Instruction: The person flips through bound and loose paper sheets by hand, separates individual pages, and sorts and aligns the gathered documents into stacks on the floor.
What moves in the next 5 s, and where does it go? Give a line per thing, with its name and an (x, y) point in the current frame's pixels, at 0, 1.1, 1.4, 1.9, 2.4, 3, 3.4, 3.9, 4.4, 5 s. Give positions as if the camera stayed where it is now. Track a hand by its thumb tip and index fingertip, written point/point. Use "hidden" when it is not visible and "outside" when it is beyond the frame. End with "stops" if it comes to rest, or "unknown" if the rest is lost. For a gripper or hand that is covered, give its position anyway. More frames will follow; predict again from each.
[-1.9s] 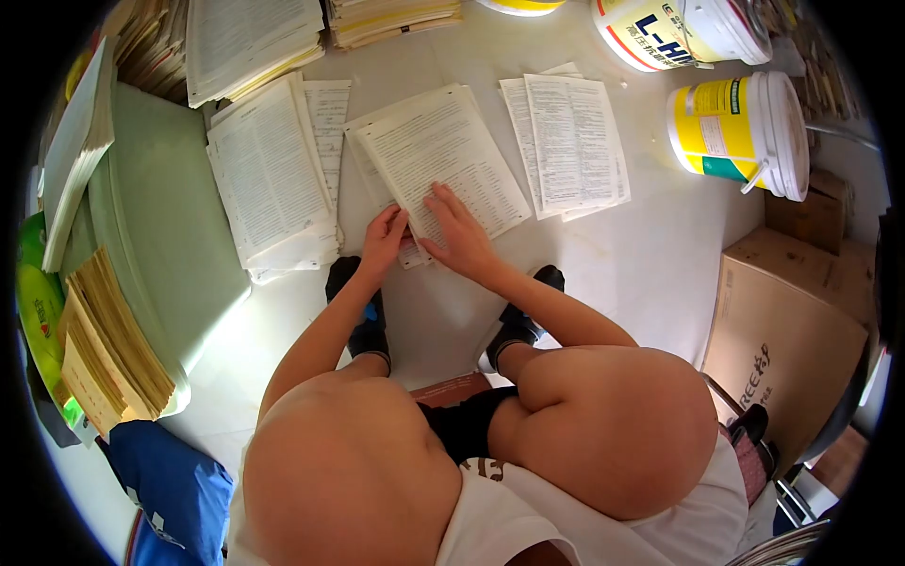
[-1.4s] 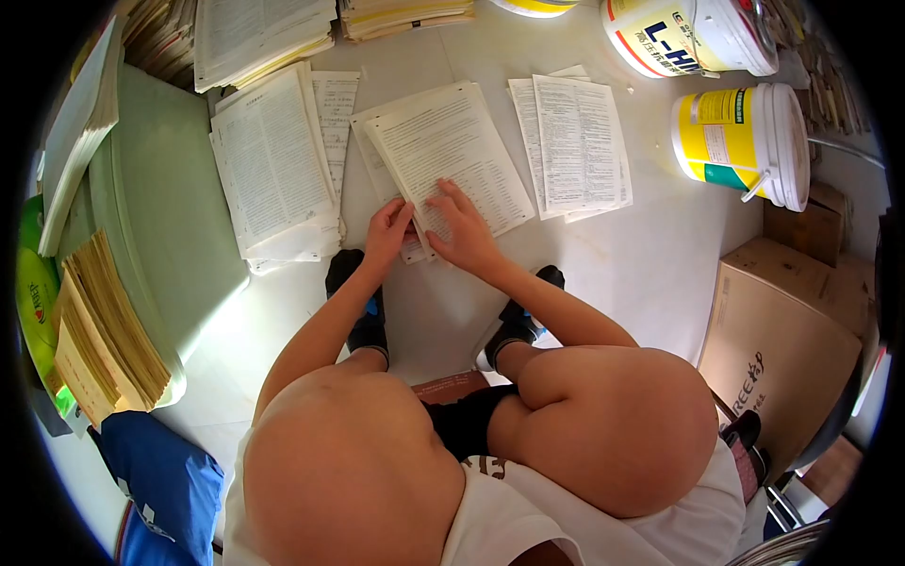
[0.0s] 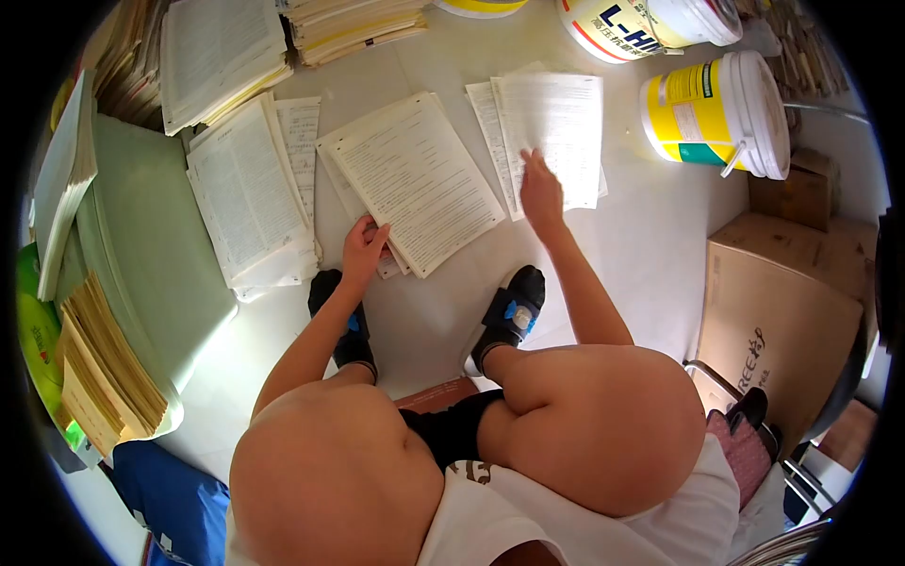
thin bundle of printed sheets: (540, 144) (548, 138) (550, 138) (532, 137) (427, 214) (465, 217) (461, 208) (460, 193) (463, 203) (472, 221)
left hand: (386, 225)/(385, 217) (387, 225)/(386, 217) (385, 226)/(381, 218) (395, 227)/(380, 203) (399, 226)/(388, 218) (407, 227)/(408, 215) (409, 233)/(394, 196) (418, 217)/(394, 193) (419, 227)/(400, 204) (428, 227)/(423, 216)
right hand: (526, 167)/(525, 153) (521, 164)/(527, 138) (528, 165)/(523, 130) (519, 175)/(513, 158) (450, 239)/(452, 199) (488, 210)/(484, 195) (504, 209)/(505, 185) (484, 198)/(483, 183) (494, 208)/(495, 186) (499, 219)/(494, 210)

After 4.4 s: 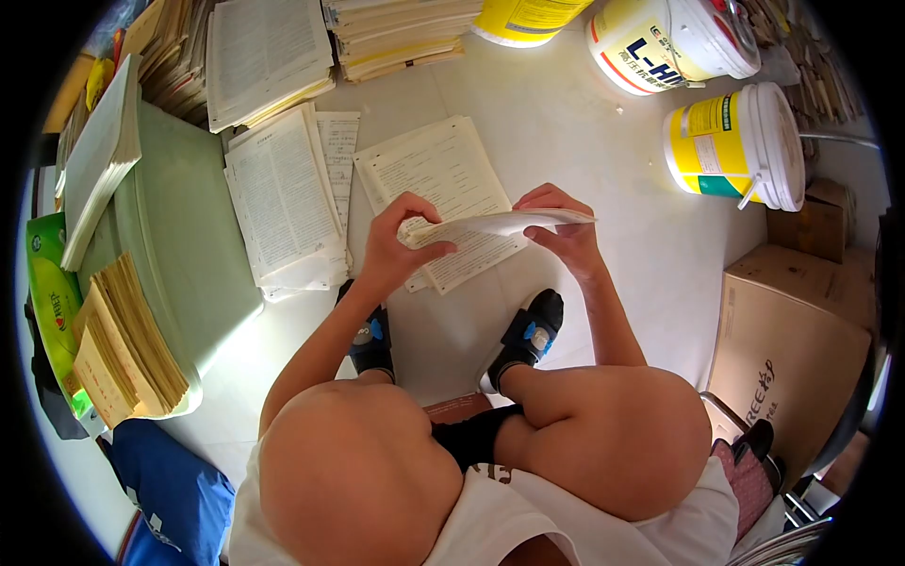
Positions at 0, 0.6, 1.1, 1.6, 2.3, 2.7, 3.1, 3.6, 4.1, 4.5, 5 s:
thin bundle of printed sheets: (495, 225) (502, 243) (402, 156) (234, 42) (263, 46) (272, 91) (273, 95) (329, 143) (402, 216) (511, 199) (495, 234)
stack of printed sheets: (269, 55) (269, 55) (269, 55) (267, 53) (264, 50) (261, 91) (263, 94) (250, 64) stops
left hand: (451, 244)/(436, 221) (458, 245)/(455, 234) (358, 212)/(357, 195) (187, 101)/(181, 94) (229, 99)/(224, 100) (223, 158)/(233, 152) (230, 157)/(232, 147) (217, 137)/(219, 132) (363, 219)/(359, 207) (432, 241)/(429, 224) (459, 240)/(451, 222)
right hand: (522, 231)/(524, 211) (525, 242)/(521, 233) (463, 239)/(457, 233) (322, 82)/(322, 90) (320, 67)/(329, 67) (332, 79)/(339, 77) (327, 93)/(331, 89) (378, 134)/(377, 122) (458, 224)/(453, 203) (518, 226)/(522, 204) (514, 232)/(513, 219)

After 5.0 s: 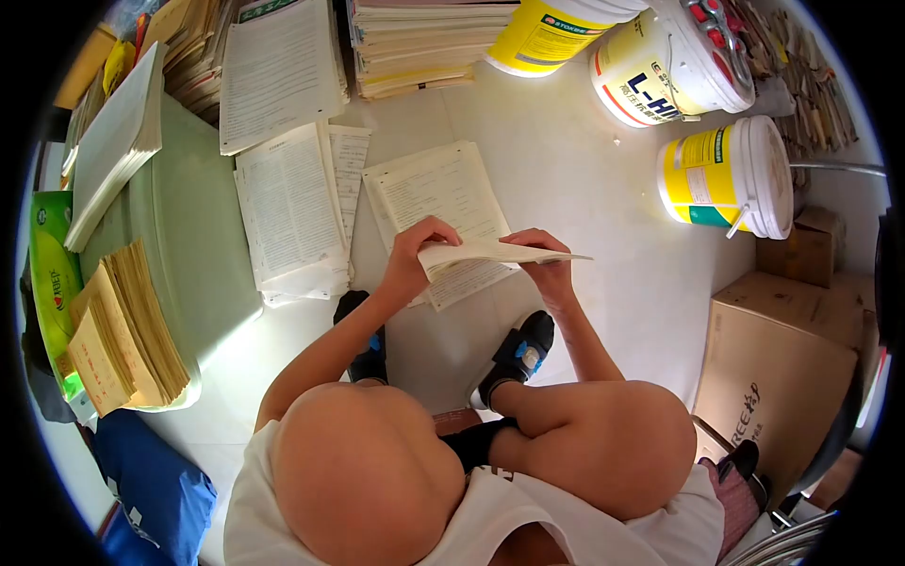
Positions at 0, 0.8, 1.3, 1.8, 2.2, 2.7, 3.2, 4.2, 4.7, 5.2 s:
thin bundle of printed sheets: (495, 255) (515, 263) (520, 269) (497, 214) (379, 186) (279, 92) (266, 67) (413, 226) (514, 255) (518, 265)
left hand: (462, 259)/(455, 242) (474, 265)/(469, 252) (481, 268)/(480, 256) (438, 245)/(435, 249) (330, 237)/(339, 228) (248, 176)/(248, 159) (218, 121)/(195, 122) (363, 226)/(354, 204) (494, 263)/(468, 219) (490, 249)/(469, 224)
right hand: (512, 254)/(513, 242) (522, 266)/(522, 260) (536, 269)/(536, 262) (511, 254)/(511, 248) (436, 256)/(429, 244) (345, 132)/(340, 120) (313, 77)/(315, 76) (446, 245)/(444, 226) (535, 271)/(537, 253) (531, 277)/(533, 265)

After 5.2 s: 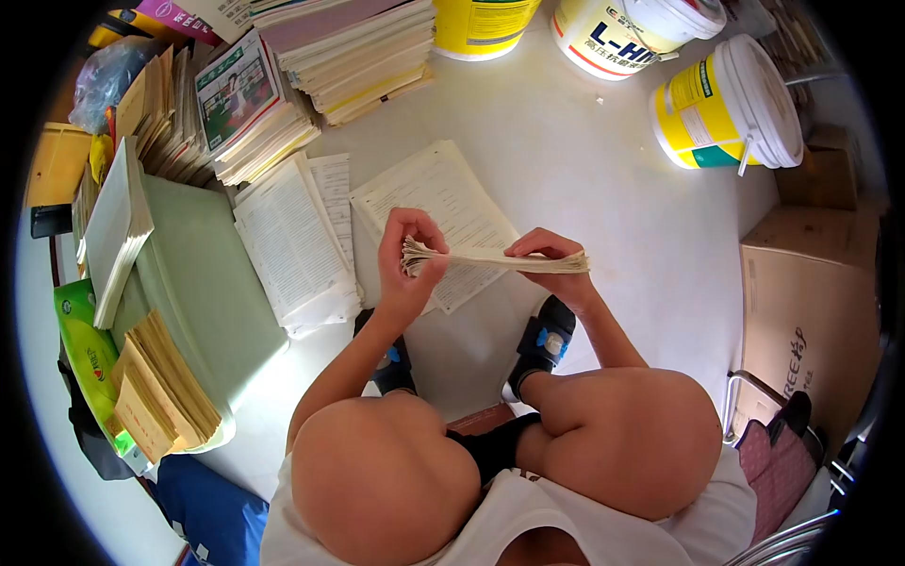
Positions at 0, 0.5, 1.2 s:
left hand: (453, 252)/(429, 232) (440, 224)/(430, 208) (425, 249)/(422, 223)
right hand: (519, 266)/(517, 254) (529, 245)/(526, 228) (526, 228)/(524, 227)

